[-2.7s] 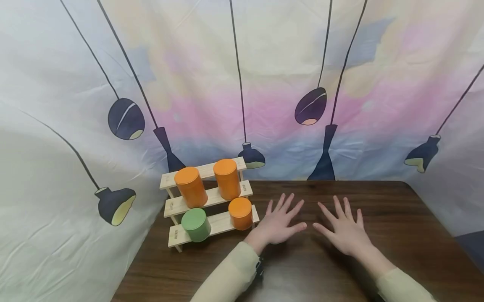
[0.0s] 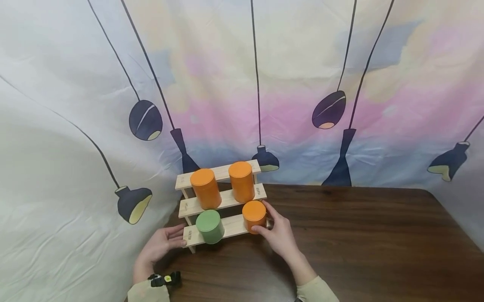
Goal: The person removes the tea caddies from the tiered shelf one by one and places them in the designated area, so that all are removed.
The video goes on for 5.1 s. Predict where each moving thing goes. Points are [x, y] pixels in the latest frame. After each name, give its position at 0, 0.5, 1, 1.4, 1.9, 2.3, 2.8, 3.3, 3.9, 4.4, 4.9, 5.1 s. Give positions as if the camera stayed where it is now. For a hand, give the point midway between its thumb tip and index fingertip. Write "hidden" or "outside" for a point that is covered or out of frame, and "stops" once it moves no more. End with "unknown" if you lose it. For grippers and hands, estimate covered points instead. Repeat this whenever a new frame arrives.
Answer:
short orange tea caddy: [254, 216] [254, 216] [260, 216] [264, 214] [282, 214] [300, 216] [312, 216] [305, 207] [301, 201] stops
left hand: [179, 235] [179, 233] [184, 229] stops
right hand: [251, 214] [251, 215] [256, 214] [260, 213] [279, 212] [298, 212] [310, 213] [304, 204] [300, 198] stops

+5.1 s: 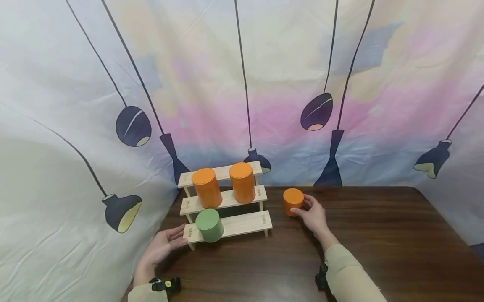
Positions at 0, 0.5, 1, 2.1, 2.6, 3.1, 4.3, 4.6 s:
right hand: [292, 202] [293, 203] [299, 205] [306, 208] [295, 212] [281, 219] [232, 221] [220, 222]

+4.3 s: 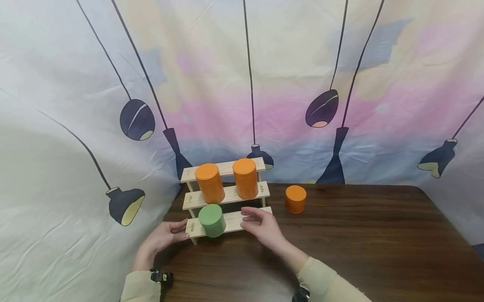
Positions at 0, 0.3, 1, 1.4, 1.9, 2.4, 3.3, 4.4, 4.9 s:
short green tea caddy: [212, 220] [212, 220] [212, 220] [212, 220] [212, 220] [212, 220] [253, 230] [325, 209] [321, 204]
right hand: [234, 217] [223, 217] [212, 217] unknown

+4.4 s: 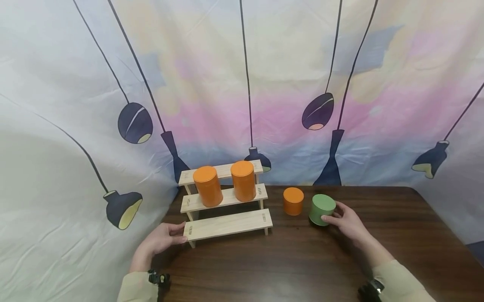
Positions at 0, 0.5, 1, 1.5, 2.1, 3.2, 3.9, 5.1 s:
left hand: [181, 233] [179, 233] [179, 234] [179, 234] [180, 233] [176, 218] [179, 203] [179, 203]
right hand: [321, 209] [318, 204] [317, 203] [317, 204] [327, 205] [317, 185] [254, 188] [241, 180]

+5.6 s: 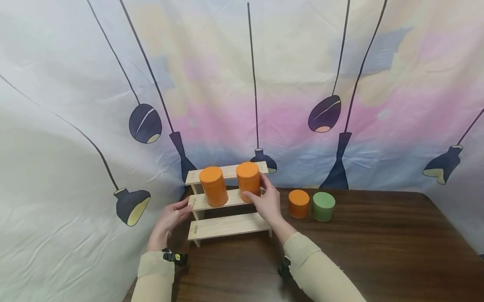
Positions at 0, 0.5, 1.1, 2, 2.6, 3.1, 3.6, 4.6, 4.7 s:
tall orange tea caddy: [249, 182] [249, 182] [249, 182] [249, 184] [252, 185] [261, 185] [286, 189] [349, 197] [353, 198]
right hand: [245, 181] [245, 182] [245, 182] [245, 183] [248, 184] [258, 184] [282, 189] [348, 198] [353, 199]

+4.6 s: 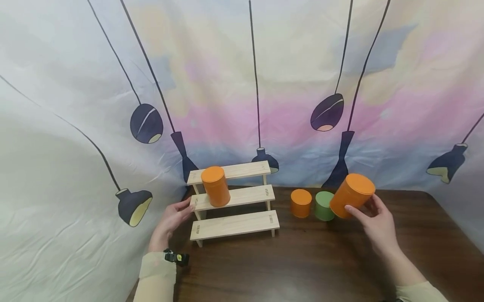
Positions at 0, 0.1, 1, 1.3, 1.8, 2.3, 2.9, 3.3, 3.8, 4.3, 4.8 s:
tall orange tea caddy: [352, 196] [357, 197] [363, 206] [361, 204] [357, 203] [354, 204] stops
right hand: [351, 198] [356, 199] [364, 206] [362, 205] [358, 204] [354, 206] [353, 207] [353, 207] [353, 207] [365, 203] [374, 198]

